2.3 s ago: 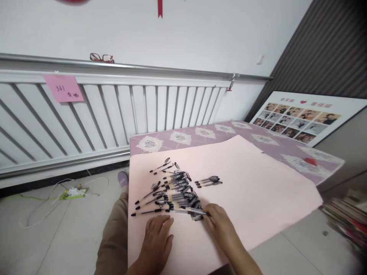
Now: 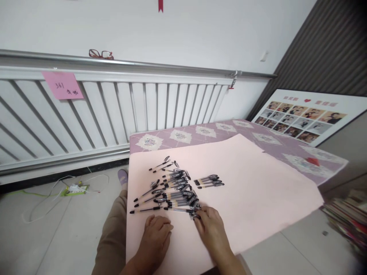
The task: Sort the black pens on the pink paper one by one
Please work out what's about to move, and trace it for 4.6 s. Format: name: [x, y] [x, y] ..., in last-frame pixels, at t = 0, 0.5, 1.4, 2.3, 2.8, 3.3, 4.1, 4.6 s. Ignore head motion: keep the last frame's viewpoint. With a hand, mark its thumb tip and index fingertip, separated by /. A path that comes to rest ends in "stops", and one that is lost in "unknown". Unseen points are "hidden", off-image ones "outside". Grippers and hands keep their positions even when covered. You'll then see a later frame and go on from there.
black gel pen: [178, 209] [178, 209] [180, 212] [171, 225] stops
clear pen cap with black clip: [196, 217] [195, 223] [198, 226] [201, 224] hidden hidden hidden hidden
left hand: [167, 231]/[174, 229] [165, 230]/[173, 227] [187, 214]/[186, 214] [169, 226]/[172, 226] stops
right hand: [197, 217]/[195, 214] [192, 222]/[192, 220] [196, 225]/[194, 223] [197, 221]/[195, 217] [193, 216]/[189, 210] [191, 216]/[189, 212] [191, 215]/[190, 213] [190, 222]/[193, 227]

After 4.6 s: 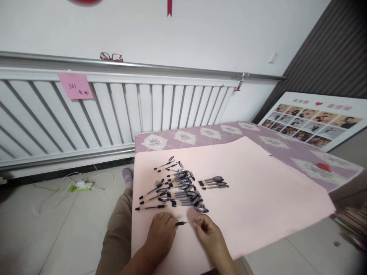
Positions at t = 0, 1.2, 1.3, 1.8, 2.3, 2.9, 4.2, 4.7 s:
black gel pen: [175, 224] [172, 224] [172, 225] [172, 225] [170, 224] stops
small metal pen tip: [194, 221] [191, 225] [190, 226] [188, 227] [186, 226] [185, 226] hidden hidden
right hand: [194, 221]/[197, 227] [192, 225]/[194, 229] [193, 226]/[195, 229] [190, 228]/[191, 230] [186, 226]/[186, 227] [184, 225]/[184, 227] [182, 222]/[183, 231] [183, 223]/[185, 231]

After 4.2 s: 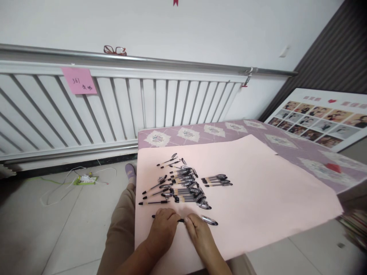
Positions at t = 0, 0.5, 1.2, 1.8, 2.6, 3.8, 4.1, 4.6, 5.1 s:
black gel pen: [171, 219] [170, 219] [171, 219] [170, 219] [177, 214] [177, 218] stops
left hand: [177, 219]/[181, 219] [177, 219]/[181, 218] [177, 219]/[181, 219] [176, 219]/[181, 218] [175, 217]/[180, 211] [175, 217]/[180, 217] stops
right hand: [185, 218]/[186, 227] [186, 219]/[188, 227] [184, 217]/[187, 225] [184, 217]/[186, 226] [189, 214]/[190, 220] [191, 215]/[191, 219] [202, 212]/[199, 209] [207, 222]/[205, 218] [202, 221]/[201, 219]

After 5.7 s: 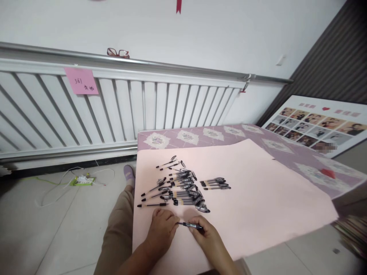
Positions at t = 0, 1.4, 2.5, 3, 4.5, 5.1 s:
black gel pen: [180, 223] [223, 197] [221, 193] [220, 191] stops
black gel pen: [153, 205] [153, 205] [153, 205] [153, 205] [153, 204] [151, 213]
left hand: [175, 223]/[181, 221] [173, 221]/[178, 219] [172, 222]/[178, 220] [172, 221]/[178, 220] [161, 206]/[167, 202] [158, 210]/[160, 210]
right hand: [190, 226]/[189, 224] [234, 200]/[227, 199] [231, 194]/[228, 190] [229, 192]/[226, 189] [184, 218]/[182, 220] [172, 201]/[168, 204]

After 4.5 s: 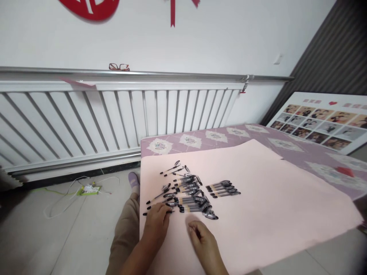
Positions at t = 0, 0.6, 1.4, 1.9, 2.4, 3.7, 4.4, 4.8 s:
black gel pen: [158, 212] [157, 223] [160, 225] [163, 226] [169, 224] [167, 226] stops
left hand: [167, 215]/[172, 211] [163, 219]/[166, 219] unknown
right hand: [191, 228]/[189, 230] [177, 209]/[174, 212] [173, 211]/[170, 212] [188, 224]/[190, 230] [193, 228]/[195, 232] [184, 229]/[185, 230] [183, 228]/[183, 230] [181, 227]/[183, 233]

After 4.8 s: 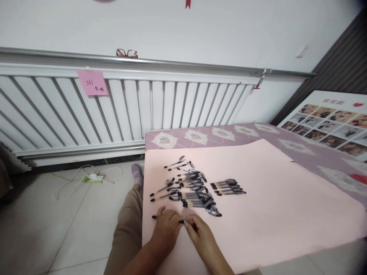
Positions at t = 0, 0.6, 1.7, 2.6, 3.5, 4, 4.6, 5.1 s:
black gel pen: [170, 220] [170, 221] [171, 220] [178, 220] stops
clear pen cap with black clip: [174, 199] [174, 199] [174, 199] [174, 199] [174, 199] [173, 197] [173, 197] [207, 214]
small metal pen tip: [186, 222] hidden [187, 221] hidden [194, 218] hidden hidden [194, 217]
right hand: [186, 222]/[187, 227] [186, 219]/[186, 224] [186, 221]/[187, 226] [192, 218]/[193, 223] [196, 209]/[193, 208] [176, 197]/[174, 198] [174, 198]/[172, 197] [206, 208]/[209, 203]

